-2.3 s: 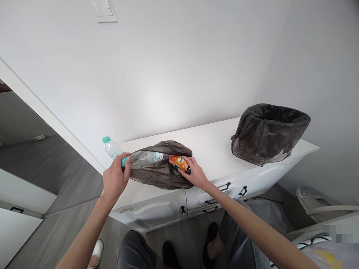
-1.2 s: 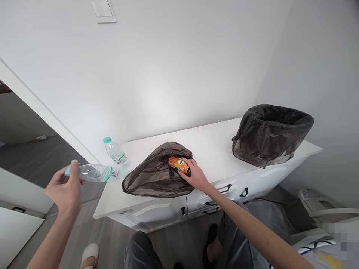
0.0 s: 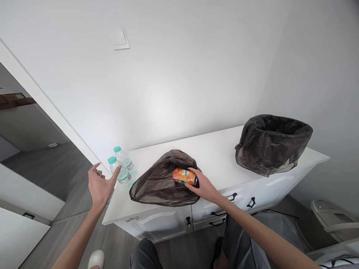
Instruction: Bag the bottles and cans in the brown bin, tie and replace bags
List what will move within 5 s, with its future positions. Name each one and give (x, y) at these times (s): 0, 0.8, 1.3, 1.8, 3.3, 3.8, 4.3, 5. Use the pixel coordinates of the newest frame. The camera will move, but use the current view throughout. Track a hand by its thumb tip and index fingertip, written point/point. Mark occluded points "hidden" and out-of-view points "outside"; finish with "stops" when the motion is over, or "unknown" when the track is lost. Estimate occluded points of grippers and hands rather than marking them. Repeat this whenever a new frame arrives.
orange soda can: (185, 177) (110, 194) (115, 194) (120, 186) stops
orange soda can: hidden hidden hidden (184, 161) (113, 205) (113, 201) stops
loose dark trash bag: (165, 180) (166, 181) (171, 180) (179, 177) (176, 178) (178, 177) (182, 177) (181, 189)
right hand: (188, 183)/(188, 168) (180, 186)/(174, 176) (184, 166)/(180, 161) (186, 168)/(189, 158) (184, 182)/(183, 185) (198, 180)/(193, 178) (203, 187)/(196, 184) (218, 177)/(218, 177)

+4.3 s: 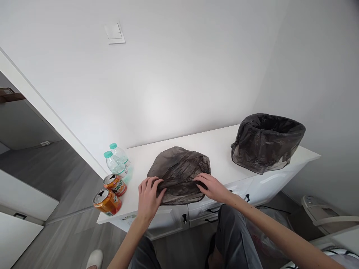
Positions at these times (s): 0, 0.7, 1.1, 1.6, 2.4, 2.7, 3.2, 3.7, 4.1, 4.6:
loose dark trash bag: (178, 176) (177, 187) (186, 180) (190, 182) (172, 183) (172, 183) (173, 186) (181, 184) (188, 174) (180, 178)
left hand: (162, 188)/(162, 180) (153, 230)/(156, 221) (170, 152)/(169, 155) (179, 156)/(178, 158) (146, 181)/(143, 186) (147, 185)/(147, 188) (142, 195)/(134, 189) (154, 209)/(164, 193) (160, 186)/(158, 174) (160, 206)/(162, 187)
right hand: (198, 185)/(192, 182) (213, 175)/(213, 176) (226, 166)/(229, 166) (234, 161)/(237, 161) (185, 184)/(187, 171) (192, 211)/(177, 189) (211, 199)/(193, 189) (213, 182)/(198, 177) (171, 192)/(160, 179) (185, 165)/(182, 161)

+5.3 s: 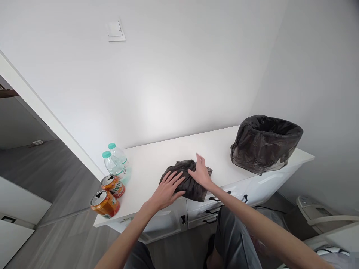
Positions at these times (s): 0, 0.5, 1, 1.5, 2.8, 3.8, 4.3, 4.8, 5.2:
loose dark trash bag: (186, 179) (186, 182) (184, 176) (183, 175) (211, 146) (217, 143) stops
dark bin liner bag: (266, 143) (266, 143) (266, 143) (266, 143) (266, 143) (236, 150) (181, 156) (181, 153) (181, 153)
small brown bin: (265, 149) (265, 149) (265, 149) (265, 149) (265, 149) (236, 156) (181, 160) stops
left hand: (185, 194)/(188, 177) (172, 193)/(173, 176) (185, 181)/(187, 169) (162, 188)/(162, 174) (158, 186)/(157, 179) (157, 186)/(156, 181) (157, 187)/(156, 181) (159, 170)/(160, 171) (163, 169)/(157, 168)
right hand: (188, 167)/(193, 155) (203, 185)/(193, 178) (187, 175)/(182, 169) (173, 192)/(174, 179) (204, 157)/(205, 151) (233, 142)/(231, 138) (190, 158)/(188, 139) (194, 174)/(199, 152) (202, 173)/(199, 156)

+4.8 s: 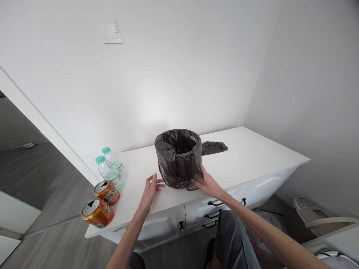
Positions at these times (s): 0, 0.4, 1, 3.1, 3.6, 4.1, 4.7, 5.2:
clear bottle with teal cap: (114, 161) (114, 161) (114, 161) (114, 161) (140, 149) (190, 129) hidden hidden
left hand: (157, 176)/(157, 176) (161, 174)/(155, 173) (116, 192)/(113, 183) unknown
right hand: (192, 180)/(198, 157) (201, 177)/(198, 160) (212, 173)/(207, 166) (214, 171)/(210, 171) stops

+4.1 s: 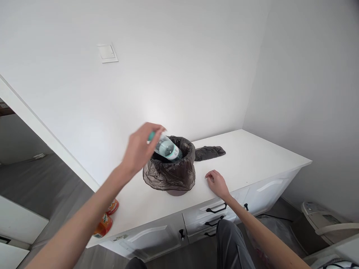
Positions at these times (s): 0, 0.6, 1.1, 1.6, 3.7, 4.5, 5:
orange soda can: (113, 206) (113, 206) (113, 206) (113, 206) (113, 206) (146, 173) (166, 153)
orange soda can: (103, 226) (103, 226) (103, 226) (98, 225) (177, 157) stops
left hand: (169, 132)/(171, 132) (168, 137)/(164, 139) (136, 145)/(132, 146) (117, 202)/(110, 187) (157, 146)/(153, 135) unknown

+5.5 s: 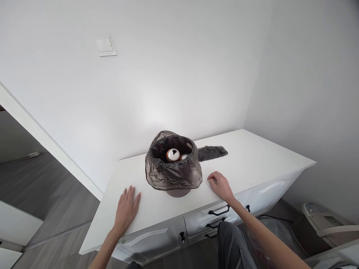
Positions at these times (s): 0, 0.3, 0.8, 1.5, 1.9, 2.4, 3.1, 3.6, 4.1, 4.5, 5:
dark bin liner bag: (173, 162) (173, 162) (173, 162) (173, 162) (172, 161) (167, 165) (169, 163) (168, 171) (168, 149) (167, 147) (146, 124)
left hand: (139, 193)/(135, 186) (140, 197)/(136, 187) (140, 197)/(136, 188) (142, 178)/(143, 175) (154, 145)/(157, 151) (144, 153)/(143, 159) (115, 151)/(115, 153) (149, 190)/(148, 177) (145, 131)/(152, 131) (143, 125)/(140, 122) (61, 19)/(71, 33)
right hand: (212, 179)/(209, 181) (212, 179)/(208, 181) (211, 179)/(208, 181) (204, 171)/(201, 172) (195, 147)/(193, 150) (190, 147)/(193, 140) (224, 143)/(229, 139) (203, 200)/(200, 179) (191, 125)/(184, 127) (185, 116)/(184, 116) (158, 1)/(146, 28)

